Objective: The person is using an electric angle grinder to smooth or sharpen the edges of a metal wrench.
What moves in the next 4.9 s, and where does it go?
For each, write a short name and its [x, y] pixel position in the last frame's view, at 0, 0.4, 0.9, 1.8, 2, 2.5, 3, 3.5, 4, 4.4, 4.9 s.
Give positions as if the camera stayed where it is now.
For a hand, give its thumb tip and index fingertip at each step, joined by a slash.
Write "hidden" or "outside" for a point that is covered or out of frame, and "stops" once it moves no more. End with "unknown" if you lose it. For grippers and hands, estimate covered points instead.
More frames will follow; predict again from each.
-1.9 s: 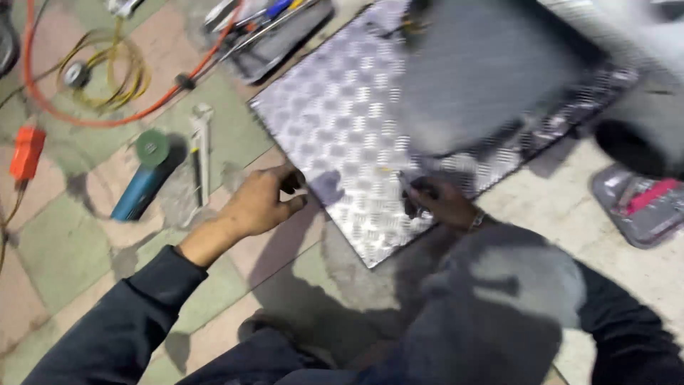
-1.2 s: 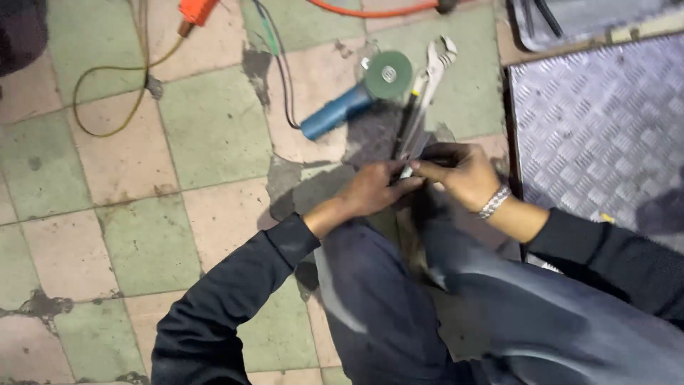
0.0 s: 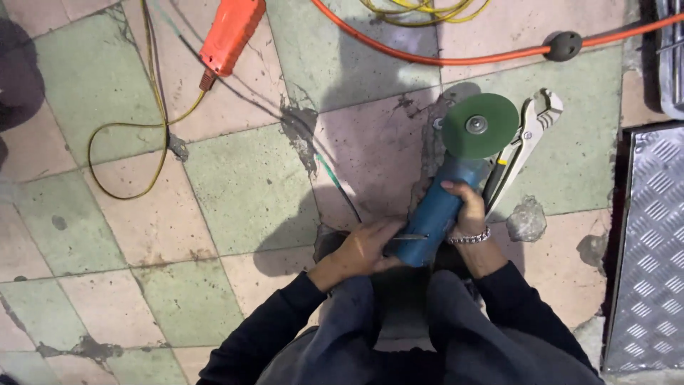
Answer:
blue angle grinder with green disc: [453, 187] [447, 189] [386, 187] [349, 180] stops
small silver open-end wrench: [406, 237] [345, 153] [280, 136] [259, 136] stops
left hand: [407, 262]/[407, 221] [348, 161]/[346, 148] [278, 128]/[279, 129] [250, 128]/[256, 118] [254, 129]/[259, 120] [250, 128]/[259, 121] [250, 129]/[258, 121] [254, 129]/[259, 120] stops
right hand: [446, 183]/[453, 170] [431, 198]/[447, 177] [388, 213]/[402, 189] [388, 210]/[382, 186] [387, 212]/[383, 185] [389, 210]/[386, 186] [388, 210]/[386, 187] [387, 210]/[385, 185] [390, 211]/[386, 182] [390, 212]/[384, 182] [390, 211]/[387, 189]

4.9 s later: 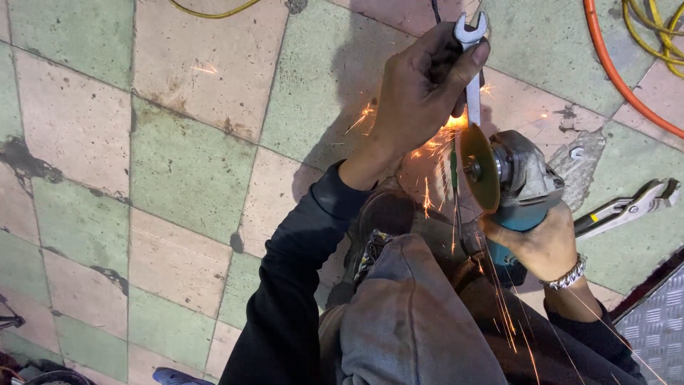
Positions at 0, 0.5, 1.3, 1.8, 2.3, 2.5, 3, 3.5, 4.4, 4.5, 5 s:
blue angle grinder with green disc: [518, 200] [519, 201] [515, 199] [515, 200] [515, 199] [515, 199] [525, 199] [524, 201] [521, 201] [521, 201] [532, 190]
small silver open-end wrench: [472, 73] [458, 60] [468, 73] [470, 76] [471, 75] [471, 75] [465, 69] [478, 77] [473, 78] [473, 78] [498, 154]
left hand: [481, 59]/[484, 41] [465, 51]/[471, 26] [483, 60]/[473, 47] [485, 61]/[472, 59] [485, 60]/[472, 62] [484, 60]/[475, 56] [477, 53]/[466, 51] [490, 65]/[480, 54] [486, 64]/[479, 53] [484, 63]/[478, 54] [495, 171]/[513, 138]
right hand: [484, 228]/[497, 205] [485, 231]/[500, 200] [482, 230]/[499, 199] [482, 227]/[497, 199] [483, 225]/[496, 204] [482, 224]/[496, 205] [493, 226]/[507, 200] [490, 227]/[505, 202] [490, 226]/[504, 204] [489, 227]/[504, 201] [523, 187]/[514, 176]

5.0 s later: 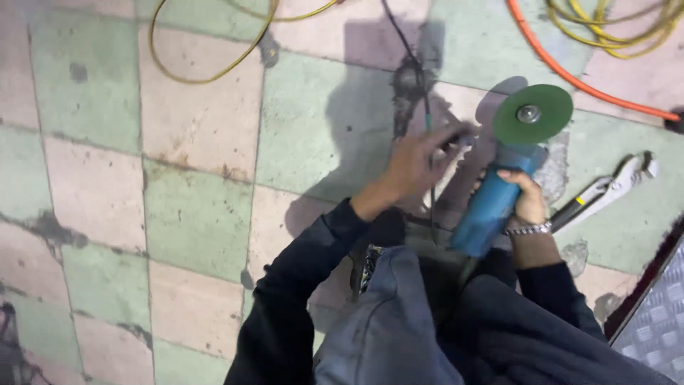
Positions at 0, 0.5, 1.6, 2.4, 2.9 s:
blue angle grinder with green disc: [509, 173] [539, 193] [583, 172] stops
small silver open-end wrench: [460, 142] [487, 233] outside hidden hidden
left hand: [461, 158]/[469, 127] [463, 250]/[480, 248] outside outside outside
right hand: [504, 174]/[496, 167] [521, 175]/[504, 168] outside [610, 367]/[618, 360] outside

